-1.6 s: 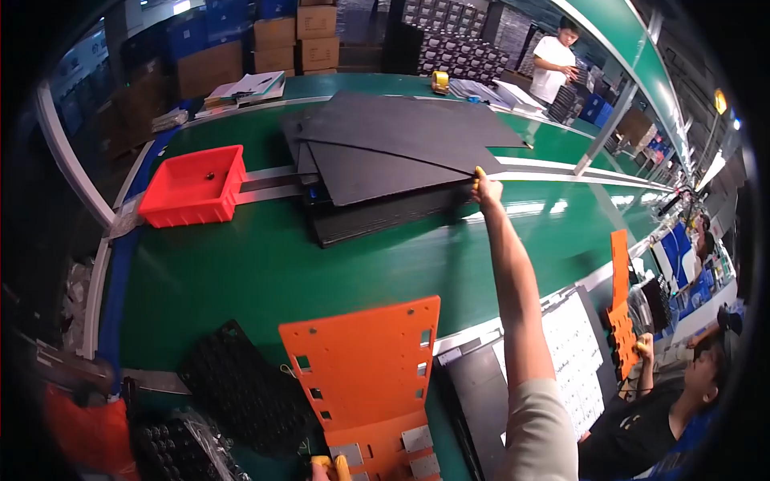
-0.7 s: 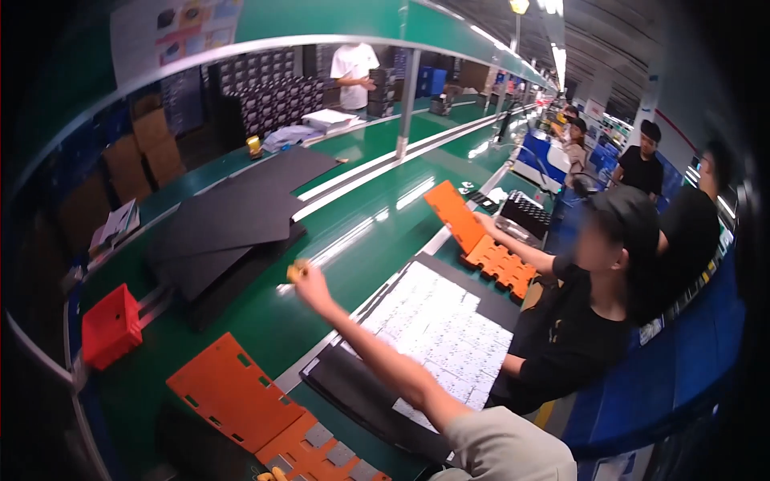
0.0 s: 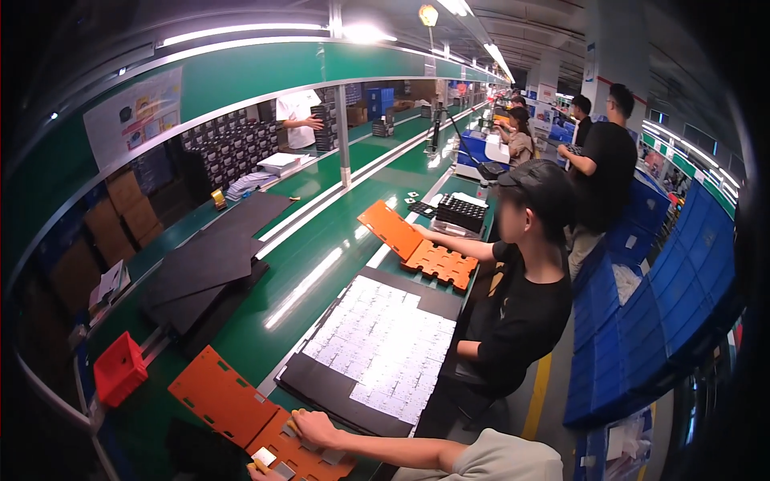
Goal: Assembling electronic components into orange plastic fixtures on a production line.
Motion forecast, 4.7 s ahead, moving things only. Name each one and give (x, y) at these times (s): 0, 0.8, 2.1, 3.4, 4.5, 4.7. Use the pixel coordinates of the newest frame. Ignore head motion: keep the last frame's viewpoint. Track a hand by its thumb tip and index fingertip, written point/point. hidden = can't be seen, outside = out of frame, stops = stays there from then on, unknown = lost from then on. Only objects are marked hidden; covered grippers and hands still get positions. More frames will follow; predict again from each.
pair of square lens modules: (289, 429) (284, 411) (299, 279) stops
pair of square lens modules: (300, 436) (300, 436) (294, 431) (282, 320) (281, 300) (281, 300)
left hand: (258, 461)/(257, 462) (261, 454)/(261, 448) (307, 433)/(326, 431) (276, 467)/(287, 472) (287, 473)/(285, 478) (290, 479)/outside
right hand: (294, 424)/(298, 417) (288, 400)/(295, 400) (283, 436)/(279, 417) (280, 316)/(289, 317) (323, 432)/(333, 417) (332, 436)/(340, 427)

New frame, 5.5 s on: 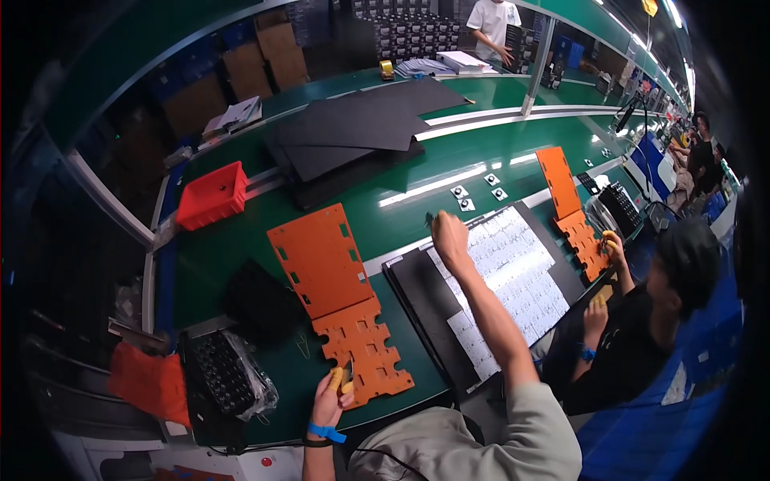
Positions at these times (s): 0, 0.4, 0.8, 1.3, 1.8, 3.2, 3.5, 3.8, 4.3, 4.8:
square board with black lens: (432, 221) (492, 336) stops
square board with black lens: (345, 373) (354, 338) (390, 220) (470, 341) stops
stack of white circuit boards: hidden hidden hidden hidden hidden (378, 360) (375, 363) (404, 366) (394, 372) (388, 367)
left hand: (334, 371)/(346, 376) (363, 350)/(359, 355) (377, 354)/(373, 374) (345, 356)/(356, 375) (337, 374)/(363, 356) (360, 340)/(386, 334) (362, 344)/(382, 340) (393, 346)/(414, 349) (387, 352)/(404, 355) (381, 349)/(397, 348)
right hand: (436, 219)/(440, 222) (363, 286)/(377, 281) (423, 223)/(427, 227) (429, 216)/(434, 215) (470, 331)/(468, 323) (405, 363)/(401, 348) (439, 356)/(437, 342) (439, 378)/(436, 360) (424, 370)/(442, 339) (442, 354)/(432, 342)

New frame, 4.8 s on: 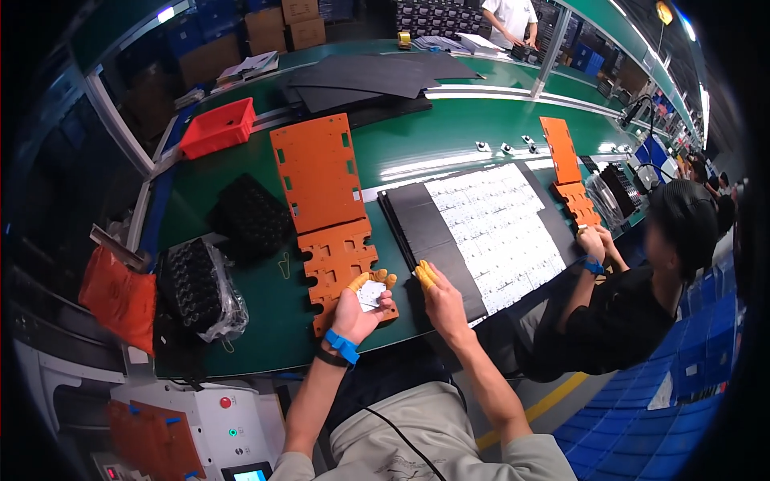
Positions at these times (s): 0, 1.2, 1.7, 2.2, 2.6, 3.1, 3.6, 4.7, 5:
large black foam sheet: (365, 75) (365, 75) (365, 75) (382, 68) (409, 72) (446, 117) (420, 136) (401, 151) (398, 150)
stack of white circuit boards: (371, 295) (367, 280) (341, 288) (337, 289) (339, 292) (337, 286) stops
left hand: (365, 273)/(383, 273) (351, 263)/(374, 254) (329, 268)/(345, 271) (325, 271)/(342, 274) (323, 271)/(340, 276) (322, 266)/(339, 268) (324, 263)/(340, 266) (322, 267)/(338, 270) (319, 268)/(336, 270)
right hand: (430, 289)/(421, 274) (372, 284)/(365, 249) (415, 106)/(410, 116) (454, 92)/(449, 95) (465, 102)/(464, 101) (530, 143)/(524, 141) (494, 156)/(489, 154) (467, 148)/(484, 144) (462, 155)/(482, 148)

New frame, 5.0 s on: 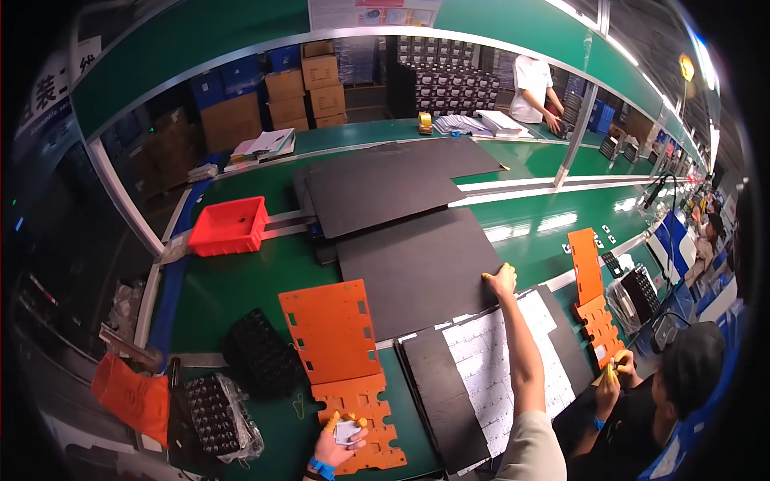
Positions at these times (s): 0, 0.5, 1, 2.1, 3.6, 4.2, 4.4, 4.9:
large black foam sheet: (417, 269) (400, 267) (414, 292) stops
stack of white circuit boards: (346, 432) (347, 431) (352, 427) (375, 444) (276, 475) (260, 473) (250, 474) outside
white square circuit board: hidden hidden hidden hidden hidden (256, 471) (244, 471) outside
small black lens: hidden hidden hidden hidden hidden (207, 377) (201, 393) (248, 479)
left hand: (333, 412)/(349, 417) (333, 410)/(349, 416) (340, 411)/(360, 411) (370, 425)/(384, 429) (261, 459)/(273, 454) (256, 471)/(258, 454) (247, 474)/(248, 455) outside/(230, 472)
right hand: (484, 275)/(504, 265) (471, 284)/(486, 264) (465, 353)/(474, 332) (493, 454)/(488, 437) (279, 466)/(264, 458) (209, 384)/(214, 375) (200, 401)/(204, 391) outside/(248, 472)

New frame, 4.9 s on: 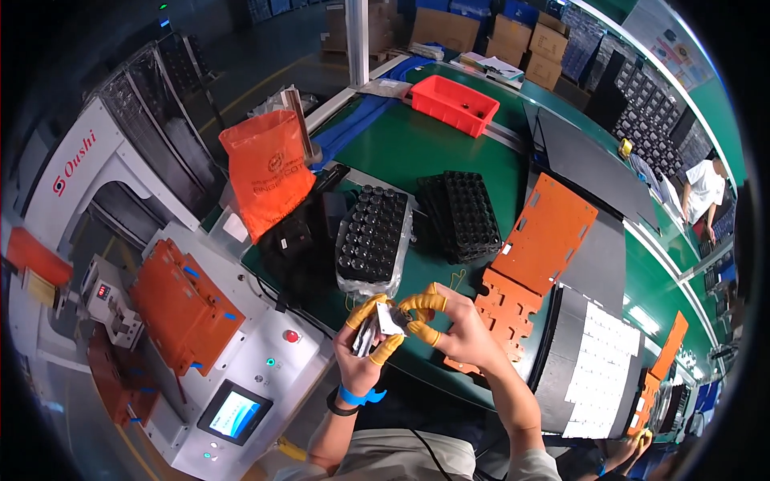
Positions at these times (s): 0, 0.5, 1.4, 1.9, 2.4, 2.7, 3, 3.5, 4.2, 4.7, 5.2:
stack of white circuit boards: (366, 335) (377, 345) (432, 329) (440, 333) (390, 318) (390, 328) (378, 317) (376, 341) (388, 360) (411, 338) (434, 340)
white square circuit board: (389, 319) (408, 332) (526, 315) stops
white square circuit board: hidden hidden hidden hidden hidden (407, 318) (399, 310) (406, 326) (415, 336) (441, 327) (517, 339)
small black lens: (403, 316) (417, 332) hidden hidden hidden hidden hidden hidden hidden hidden hidden
small black lens: hidden hidden hidden hidden hidden (394, 193) (402, 223) (420, 325) (425, 336) (446, 332) hidden
left hand: (398, 335)/(376, 299) (410, 344)/(400, 308) (434, 320)/(444, 303) (433, 308)/(454, 314) (384, 309)/(405, 303) (386, 316)/(408, 303) (392, 319)/(393, 290) (420, 345)/(394, 311) (425, 350)/(405, 324) (445, 342)/(432, 313) (442, 324)/(457, 321)
right hand: (414, 329)/(411, 309) (427, 344)/(423, 321) (535, 322)/(528, 328) (437, 341)/(444, 313) (411, 287)/(411, 272) (392, 197)/(397, 182) (400, 232)/(403, 218) (426, 340)/(425, 317) (429, 349)/(432, 331) (449, 351)/(454, 331) (524, 345)/(522, 347)

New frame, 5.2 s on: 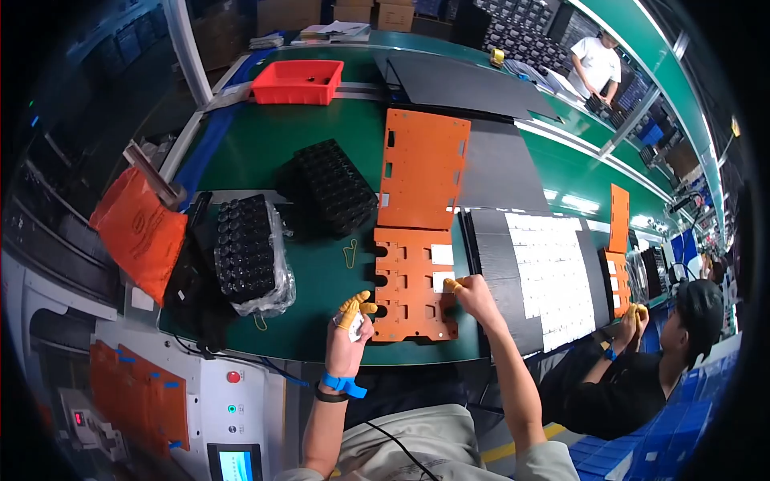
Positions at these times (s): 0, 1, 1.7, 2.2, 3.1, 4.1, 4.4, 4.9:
stack of white circuit boards: (350, 323) (314, 326) (269, 348) (277, 361) hidden hidden hidden hidden
white square circuit board: hidden hidden hidden (295, 336) (360, 263) (341, 253) (380, 248) (387, 250)
small black lens: hidden hidden (260, 295) (305, 329) hidden hidden hidden hidden
left hand: (349, 304)/(365, 293) (308, 322)/(329, 307) (283, 336)/(271, 316) (315, 345)/(275, 321) (344, 279)/(365, 289) (340, 255)/(333, 252) (374, 248)/(363, 247) (381, 248)/(363, 246)
right hand: (454, 284)/(455, 285) (322, 332)/(303, 302) (272, 302)/(265, 284) (332, 336)/(309, 320) (369, 274)/(362, 262) (449, 287)/(449, 269) (471, 306)/(471, 288) (422, 316)/(417, 296)

